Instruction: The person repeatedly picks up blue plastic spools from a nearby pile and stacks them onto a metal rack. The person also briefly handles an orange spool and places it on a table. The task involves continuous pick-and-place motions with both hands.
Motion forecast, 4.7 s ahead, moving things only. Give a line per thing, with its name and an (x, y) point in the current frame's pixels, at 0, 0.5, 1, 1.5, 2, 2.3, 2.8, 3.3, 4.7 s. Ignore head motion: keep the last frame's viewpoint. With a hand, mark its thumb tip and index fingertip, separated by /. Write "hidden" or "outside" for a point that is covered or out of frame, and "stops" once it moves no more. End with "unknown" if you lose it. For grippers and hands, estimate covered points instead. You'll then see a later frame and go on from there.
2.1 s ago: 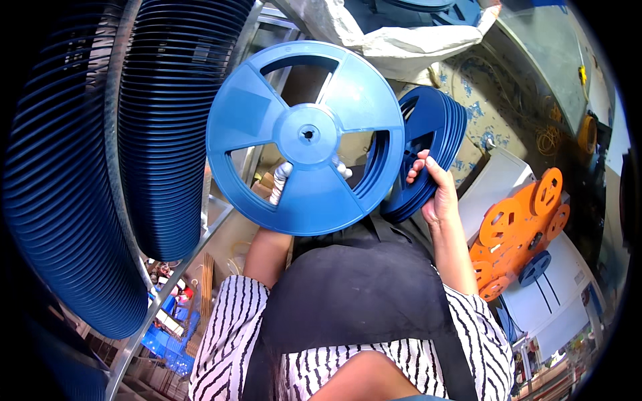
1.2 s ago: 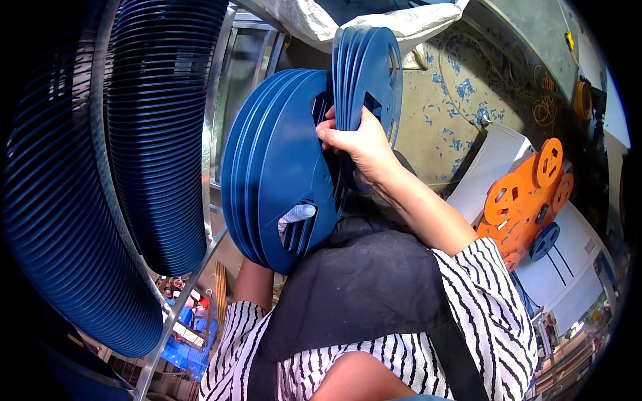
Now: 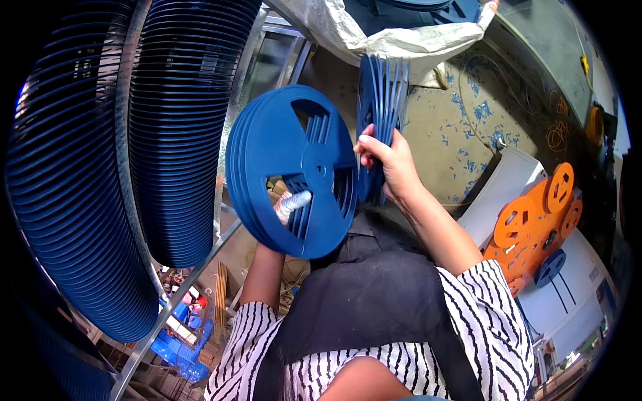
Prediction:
stack of blue plastic spools: (293, 170) (280, 120) (252, 80) (238, 63) (235, 60) (239, 57) (233, 60) (236, 60) (231, 62)
stack of blue plastic spools: (381, 120) (338, 107) (315, 81) (312, 73) (317, 77) (313, 79) (317, 78) (315, 79) (322, 81)
left hand: (307, 194)/(315, 178) (287, 121)/(291, 116) (243, 82)/(247, 82) (218, 63)/(222, 58) (222, 62)/(221, 54) (219, 56)/(225, 49) (215, 66)/(221, 58) (229, 54)/(225, 50) (216, 61)/(215, 53)
right hand: (363, 138)/(367, 135) (329, 131)/(331, 135) (314, 103)/(316, 106) (323, 91)/(321, 91) (326, 93)/(324, 96) (322, 92)/(321, 96) (324, 90)/(323, 94) (322, 88)/(322, 93) (327, 92)/(328, 96)

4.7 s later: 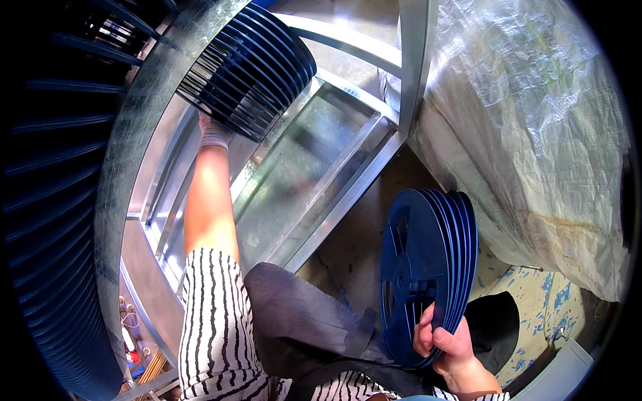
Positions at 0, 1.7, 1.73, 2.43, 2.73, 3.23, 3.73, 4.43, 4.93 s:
stack of blue plastic spools: (225, 110) (228, 160) stops
stack of blue plastic spools: (428, 273) (423, 281) (424, 281) (327, 259) (319, 253) (307, 276) (365, 301) (364, 263) (353, 272)
blue plastic spool: hidden hidden hidden hidden hidden hidden (259, 308) (234, 338) (228, 354)
left hand: (217, 101)/(219, 86) (173, 132)/(175, 127) (186, 140)/(185, 134) (235, 332)/(214, 308) (248, 342)/(227, 322) (327, 303)/(272, 282) (285, 334)/(283, 306) (233, 365)/(253, 332) (228, 384)/(239, 349)
right hand: (439, 331)/(424, 319) (454, 340)/(421, 328) (461, 341)/(425, 329) (466, 226)/(436, 257) (454, 220)/(427, 244) (435, 270)/(396, 295) (458, 335)/(388, 324) (495, 254)/(460, 275) (489, 245)/(461, 271)

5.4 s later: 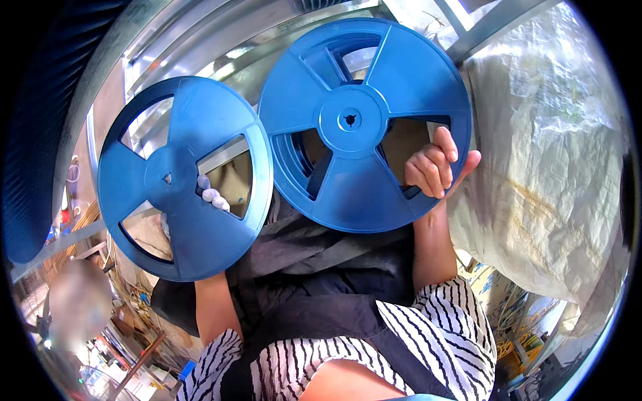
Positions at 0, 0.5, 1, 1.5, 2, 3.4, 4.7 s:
stack of blue plastic spools: (363, 124) (357, 121) (370, 127) (304, 150) (420, 138) (392, 110) (264, 142)
blue plastic spool: (184, 178) (177, 185) (188, 173) (240, 163) (246, 167) (203, 158) (211, 166)
left hand: (166, 213)/(203, 177) (163, 211)/(200, 175) (207, 199)/(232, 158) (297, 198)/(308, 158) (236, 228)/(297, 165) (203, 183)/(240, 144) (257, 181)/(248, 153)
right hand: (480, 154)/(455, 159) (474, 146)/(449, 148) (469, 220)/(408, 206) (310, 305)/(287, 244) (421, 237)/(383, 176) (491, 160)/(460, 124) (287, 262)/(276, 204)

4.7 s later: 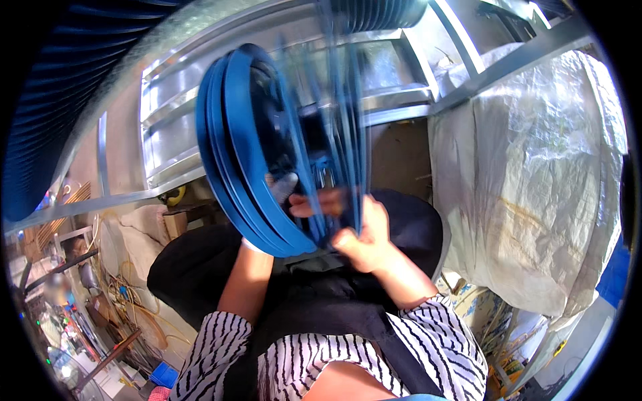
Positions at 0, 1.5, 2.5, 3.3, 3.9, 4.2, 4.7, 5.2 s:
stack of blue plastic spools: (326, 135) (421, 125) (408, 100) (442, 128) (407, 115) (380, 96) (378, 92) (394, 94)
blue plastic spool: (246, 155) (256, 162) (263, 171) (266, 177) (258, 160) (232, 159) (214, 164) (216, 164)
left hand: (290, 176)/(282, 150) (239, 207)/(289, 158) (264, 217)/(305, 170) (269, 218)/(309, 171) (234, 186)/(282, 158) (213, 180)/(247, 161) (201, 181)/(227, 165) (199, 189)/(227, 162)
right hand: (338, 242)/(320, 194) (498, 156)/(463, 129) (361, 146)/(391, 126) (448, 161)/(439, 140) (479, 145)/(446, 126) (471, 136)/(448, 119) (471, 136)/(453, 119) (482, 141)/(461, 123)

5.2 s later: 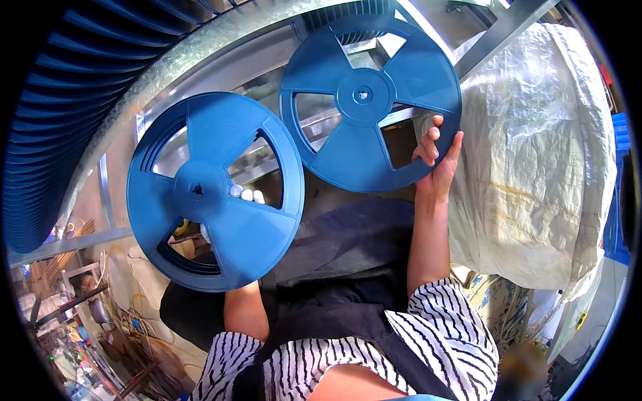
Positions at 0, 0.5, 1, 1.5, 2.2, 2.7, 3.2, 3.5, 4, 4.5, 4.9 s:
stack of blue plastic spools: (369, 102) (393, 122) (315, 150) (301, 172) (306, 135) (279, 115) (239, 47) (269, 27) (269, 34) (274, 25) (274, 25)
blue plastic spool: (214, 191) (249, 189) (226, 190) (298, 179) (305, 141) (275, 125) (225, 64) (256, 34) (257, 40) (266, 30) (265, 30)
left hand: (201, 216)/(224, 189) (222, 237)/(265, 206) (248, 216)/(283, 188) (281, 198)/(312, 177) (302, 158)/(326, 145) (267, 130)/(291, 123) (202, 50)/(210, 42) (258, 16)/outside (248, 26)/(264, 19) (271, 7)/(291, 7) (259, 1)/outside
right hand: (460, 131)/(437, 118) (358, 154)/(383, 138) (281, 239)/(292, 199) (253, 291)/(246, 247) (446, 151)/(448, 145) (337, 147)/(347, 133) (250, 47)/(249, 53) (275, 25)/(283, 28) (287, 62)/(301, 49) (330, 131)/(334, 122) (337, 137)/(339, 128)

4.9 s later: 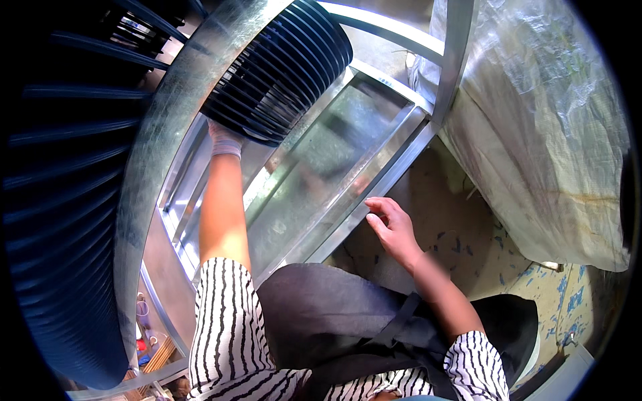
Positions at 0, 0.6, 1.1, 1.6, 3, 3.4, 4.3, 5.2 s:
stack of blue plastic spools: (249, 115) (246, 116) (254, 115) (250, 107) (263, 105) hidden hidden hidden
blue plastic spool: (244, 126) (241, 125) (249, 124) (245, 116) (255, 117) hidden hidden hidden
left hand: (217, 102)/(233, 85) (236, 106)/(240, 85) (206, 93)/(225, 78) (187, 100)/(211, 79) (321, 261)/(324, 236) (311, 247)/(311, 225) outside unknown
right hand: (369, 216)/(368, 204) (377, 220)/(376, 209) (377, 218)/(377, 206) (374, 215)/(373, 204) (450, 253)/(443, 234) (526, 315)/(529, 306) outside unknown

